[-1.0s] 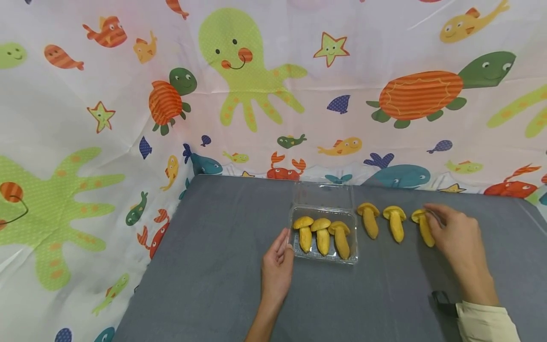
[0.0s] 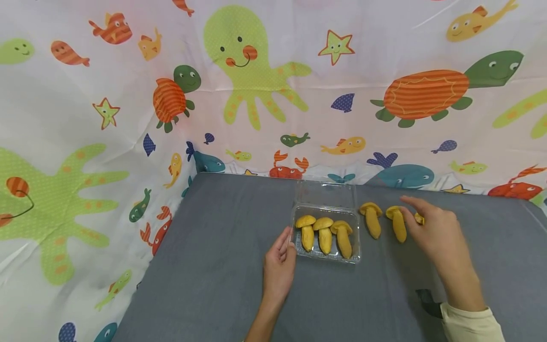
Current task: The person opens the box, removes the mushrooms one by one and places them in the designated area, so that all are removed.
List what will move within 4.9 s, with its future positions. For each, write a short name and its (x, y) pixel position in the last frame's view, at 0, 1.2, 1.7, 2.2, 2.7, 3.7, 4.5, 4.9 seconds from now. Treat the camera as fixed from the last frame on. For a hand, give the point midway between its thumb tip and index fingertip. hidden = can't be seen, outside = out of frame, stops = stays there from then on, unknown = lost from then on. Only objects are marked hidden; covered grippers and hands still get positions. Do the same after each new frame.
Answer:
dark yellow toy mushroom: (343, 237) (343, 237) (343, 237) (342, 239) (342, 239) (343, 238) (339, 231) (353, 227)
right hand: (402, 204) (340, 224) (338, 225) (337, 225) (335, 226) (336, 223) (340, 213) (354, 209)

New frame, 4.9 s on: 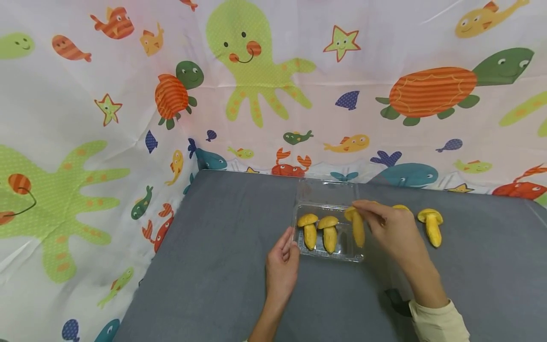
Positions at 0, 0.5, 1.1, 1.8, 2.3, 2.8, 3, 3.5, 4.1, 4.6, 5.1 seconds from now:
dark yellow toy mushroom: (356, 226) (383, 239) (393, 248) (386, 250) (385, 252) (393, 258) (391, 259) (390, 262) (392, 264) stops
right hand: (358, 208) (383, 218) (392, 228) (385, 233) (382, 232) (385, 235) (382, 236) (380, 236) (380, 236) (378, 230) (360, 223)

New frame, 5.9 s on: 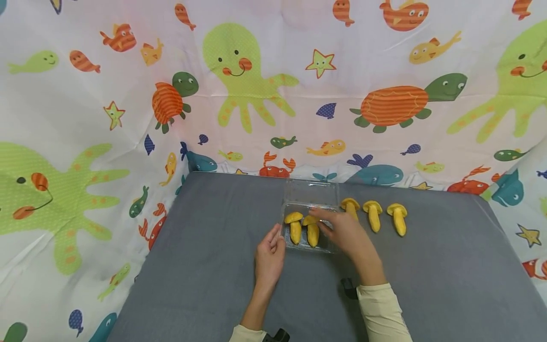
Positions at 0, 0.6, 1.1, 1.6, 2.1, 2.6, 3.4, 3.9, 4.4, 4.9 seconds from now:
yellow toy mushroom: (312, 231) (312, 232) (310, 231) (313, 230) (315, 232) (320, 226) (367, 225) (381, 232) (383, 240) (382, 243)
right hand: (314, 218) (310, 221) (312, 220) (314, 220) (315, 222) (320, 216) (368, 214) (383, 222) (383, 228) (383, 231)

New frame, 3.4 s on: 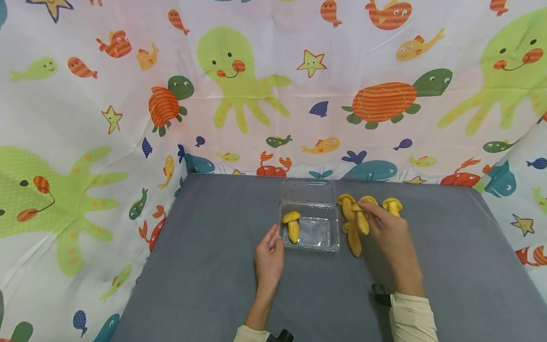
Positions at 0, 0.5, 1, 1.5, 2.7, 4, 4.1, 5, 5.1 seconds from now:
yellow toy mushroom: (362, 219) (375, 226) (378, 233) (377, 236) (375, 243) stops
right hand: (363, 209) (377, 216) (378, 222) (378, 225) (377, 229) (376, 233) (377, 233) (308, 217) (301, 218)

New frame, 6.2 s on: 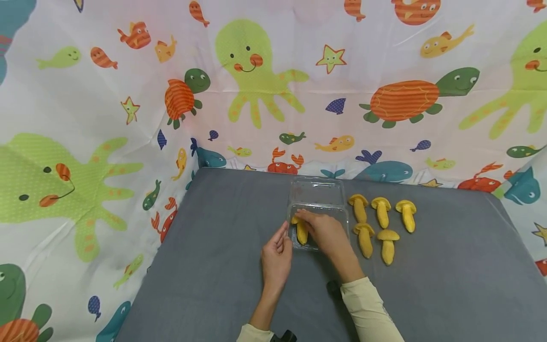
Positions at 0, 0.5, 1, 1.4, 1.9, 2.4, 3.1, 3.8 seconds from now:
yellow toy mushroom: (301, 230) (301, 228) (306, 224) (320, 220) (343, 216) (365, 216) (393, 223) (411, 233)
right hand: (300, 218) (303, 217) (307, 214) (321, 210) (344, 206) (369, 206) (398, 213) (416, 224)

